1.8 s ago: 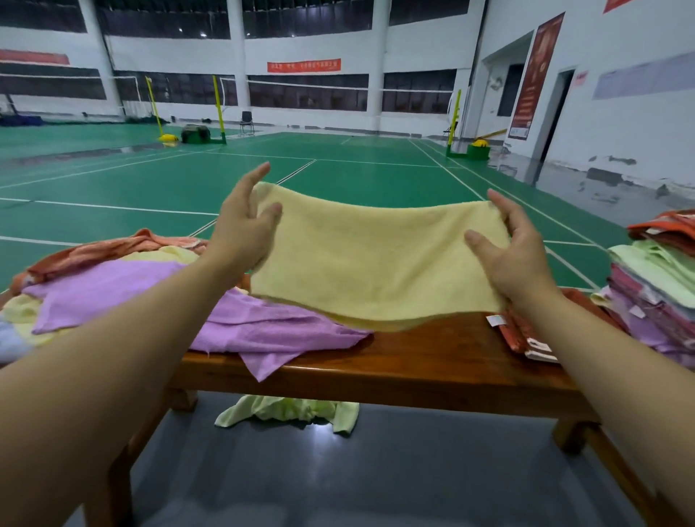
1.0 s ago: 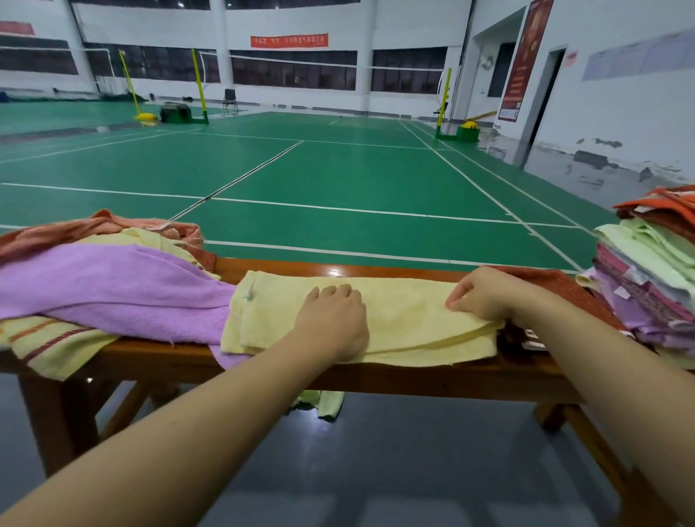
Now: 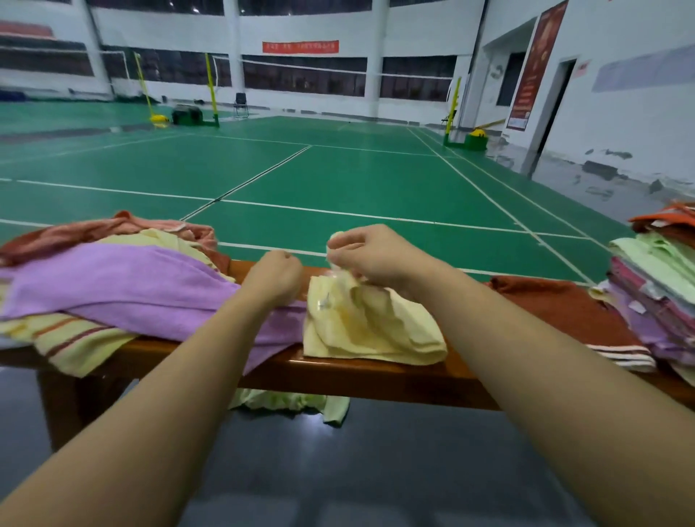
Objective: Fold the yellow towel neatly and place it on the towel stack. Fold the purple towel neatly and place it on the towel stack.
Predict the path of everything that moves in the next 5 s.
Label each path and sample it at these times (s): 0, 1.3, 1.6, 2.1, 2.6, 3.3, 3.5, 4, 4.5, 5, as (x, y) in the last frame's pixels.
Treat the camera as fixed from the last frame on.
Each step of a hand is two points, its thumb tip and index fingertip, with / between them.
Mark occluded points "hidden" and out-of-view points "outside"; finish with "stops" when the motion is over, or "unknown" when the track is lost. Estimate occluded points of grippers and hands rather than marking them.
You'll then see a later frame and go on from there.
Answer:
plain yellow towel: (375, 324) (457, 241) (525, 252) (607, 308) stops
purple towel: (141, 291) (141, 291) (141, 291) (141, 291) (141, 291) (191, 299) (241, 290) (350, 303) (370, 301) (350, 266)
left hand: (292, 269)/(295, 278) (401, 232)/(426, 269) (452, 245)/(451, 252) (511, 288)/(495, 298) (359, 266)/(342, 251) (211, 269)/(198, 268) (250, 265)/(235, 268) (338, 318)/(318, 303) (289, 255)/(291, 270) (278, 201)/(264, 219)
right hand: (329, 254)/(327, 249) (467, 194)/(440, 211) (540, 213)/(518, 220) (591, 262)/(592, 259) (398, 272)/(396, 261) (269, 285)/(278, 291) (332, 256)/(341, 273) (437, 239)/(457, 264) (452, 273)/(470, 290) (450, 257)/(461, 277)

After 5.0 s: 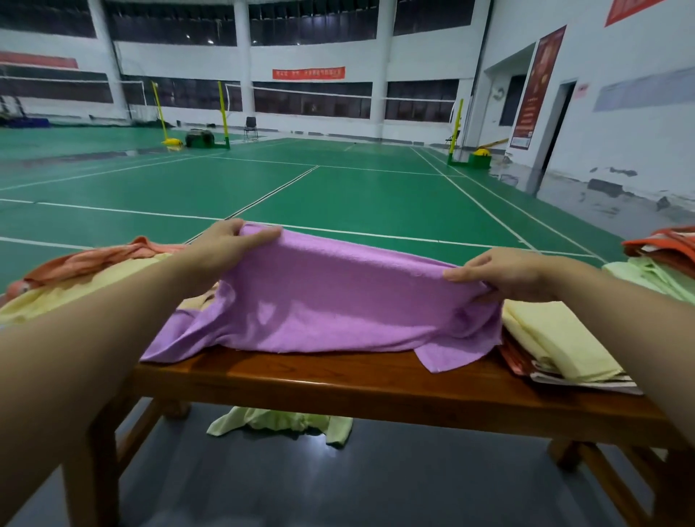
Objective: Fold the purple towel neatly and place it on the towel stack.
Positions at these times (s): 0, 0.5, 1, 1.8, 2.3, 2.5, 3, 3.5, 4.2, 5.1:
purple towel: (342, 297) (410, 151) (400, 292) (421, 380) (357, 341) (383, 361) (389, 361) (336, 337) (222, 368) (281, 368)
left hand: (282, 230)/(269, 246) (305, 124)/(280, 134) (255, 275)/(236, 286) (203, 365)/(157, 356) (555, 374)/(545, 378) (615, 359)/(606, 367) (623, 363)/(609, 374) (469, 276)/(469, 298) (192, 363)/(177, 380) (222, 290)/(215, 301)
right hand: (443, 282)/(455, 300) (494, 126)/(539, 151) (523, 311)/(579, 311) (569, 344)/(635, 357) (565, 278)/(570, 298) (555, 284)/(560, 301) (555, 288)/(575, 313) (490, 222)/(478, 236) (257, 252)/(249, 271) (393, 302)/(400, 320)

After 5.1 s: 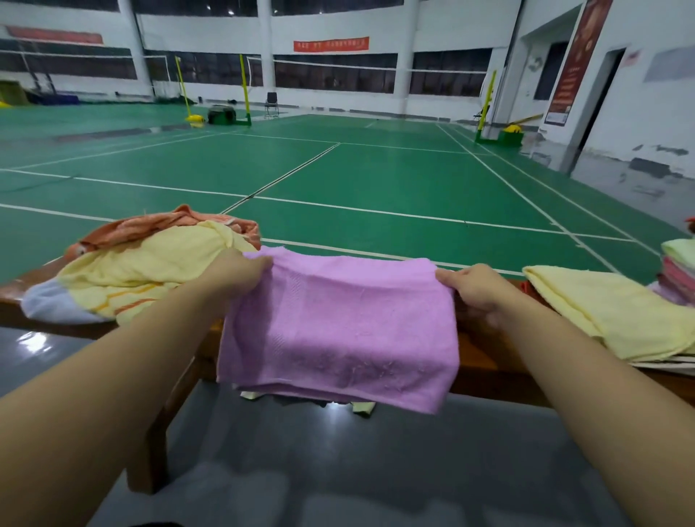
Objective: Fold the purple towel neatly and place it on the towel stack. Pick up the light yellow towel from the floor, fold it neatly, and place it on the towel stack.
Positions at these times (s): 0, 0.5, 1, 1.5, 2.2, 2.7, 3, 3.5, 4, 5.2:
purple towel: (342, 326) (389, 270) (405, 295) (423, 318) (393, 307) (385, 307) (392, 306) (466, 291) (628, 316) (593, 310)
left hand: (266, 256)/(258, 268) (297, 185)/(277, 173) (327, 232)/(320, 214) (415, 304)/(407, 288) (321, 261)/(325, 265) (361, 273)/(334, 290) (373, 273)/(353, 284) (435, 269)/(409, 270) (578, 285)/(549, 256) (376, 443)/(372, 401)
right hand: (434, 274)/(442, 292) (508, 195)/(499, 203) (484, 279)/(488, 245) (505, 302)/(495, 278) (388, 241)/(387, 237) (418, 284)/(442, 300) (414, 287)/(426, 300) (495, 249)/(498, 248) (616, 267)/(624, 262) (390, 461)/(380, 422)

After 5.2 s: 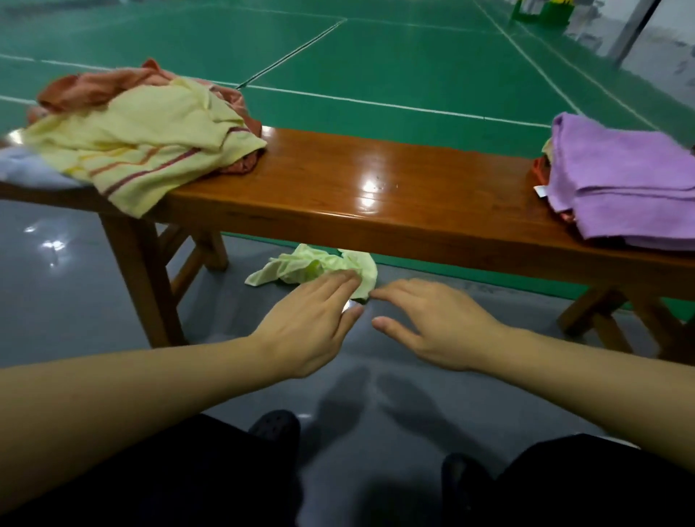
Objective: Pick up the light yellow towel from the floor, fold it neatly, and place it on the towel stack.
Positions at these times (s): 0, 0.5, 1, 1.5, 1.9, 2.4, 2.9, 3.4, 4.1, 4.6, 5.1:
light yellow-green towel: (315, 266) (315, 266) (315, 266) (315, 266) (315, 266) (303, 265) (314, 300) (317, 350) (338, 180) outside (371, 147)
left hand: (360, 303)/(360, 270) (340, 299)/(331, 278) (321, 299)/(308, 285) (288, 297)/(277, 286) (268, 285)/(257, 275) (273, 282)/(262, 270) (302, 297)/(303, 303) (294, 265)/(260, 298) (191, 59)/(155, 104) outside (240, 151)/(185, 157)
right hand: (372, 316)/(367, 288) (370, 304)/(377, 286) (350, 303)/(360, 286) (315, 299)/(326, 286) (299, 279)/(307, 273) (284, 277)/(295, 289) (311, 294)/(321, 300) (351, 289)/(383, 321) (558, 7)/(536, 94) outside (530, 160)/(576, 194)

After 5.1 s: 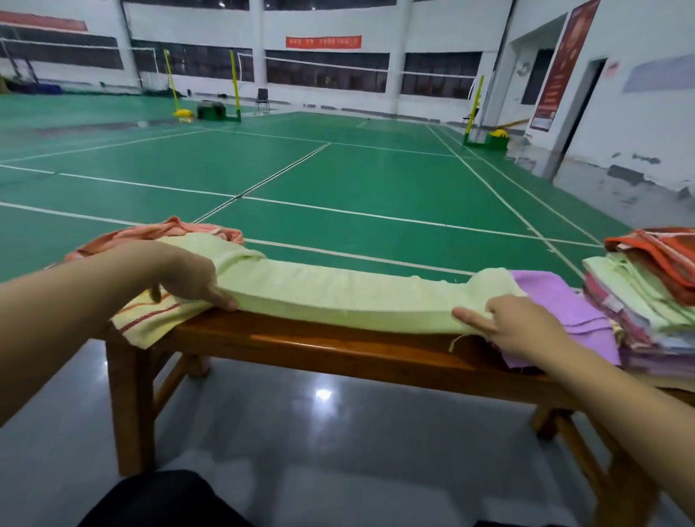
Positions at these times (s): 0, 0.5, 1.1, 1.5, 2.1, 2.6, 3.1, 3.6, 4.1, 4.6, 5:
light yellow-green towel: (342, 293) (322, 295) (324, 313) (313, 315) (311, 303) (360, 310) (384, 336) (328, 316) (320, 325) stops
left hand: (242, 301)/(197, 301) (448, 311)/(437, 316) (496, 306)/(476, 328) (468, 311)/(478, 317) (469, 268)/(480, 296) (529, 259)/(549, 290) (426, 246)/(441, 276) (274, 253)/(286, 272) (257, 253)/(253, 259) (260, 274)/(245, 270) (249, 267)/(235, 246)
right hand: (456, 309)/(495, 331) (493, 259)/(498, 281) (447, 266)/(482, 275) (446, 277)/(470, 280) (493, 224)/(493, 228) (561, 224)/(567, 232) (473, 216)/(473, 222) (315, 198)/(314, 204) (335, 237)/(329, 247) (399, 288)/(419, 313) (388, 296)/(409, 310)

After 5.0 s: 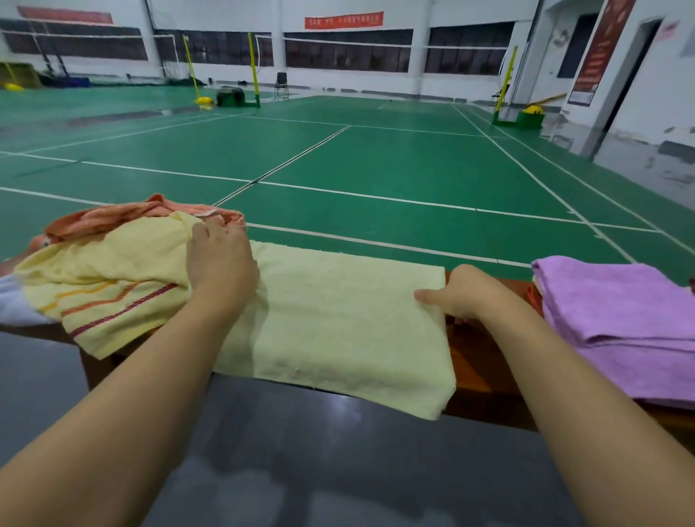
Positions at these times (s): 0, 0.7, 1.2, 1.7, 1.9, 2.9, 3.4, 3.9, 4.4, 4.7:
light yellow-green towel: (337, 323) (400, 333) (392, 329) (389, 305) (403, 260) (387, 315) (389, 310) (411, 311) (432, 318) (379, 310)
left hand: (244, 255)/(227, 229) (333, 277)/(320, 270) (317, 272)/(291, 280) (305, 209)/(298, 205) (292, 176)/(292, 175) (301, 252)/(276, 238) (393, 295)/(383, 275) (412, 300)/(401, 274) (399, 256)/(388, 252) (304, 231)/(307, 254)
right hand: (420, 293)/(448, 311) (506, 319)/(536, 319) (487, 314)/(530, 320) (497, 241)/(503, 244) (541, 203)/(540, 205) (480, 294)/(496, 285) (487, 308)/(487, 304) (517, 271)/(500, 255) (496, 246)/(484, 234) (373, 242)/(380, 231)

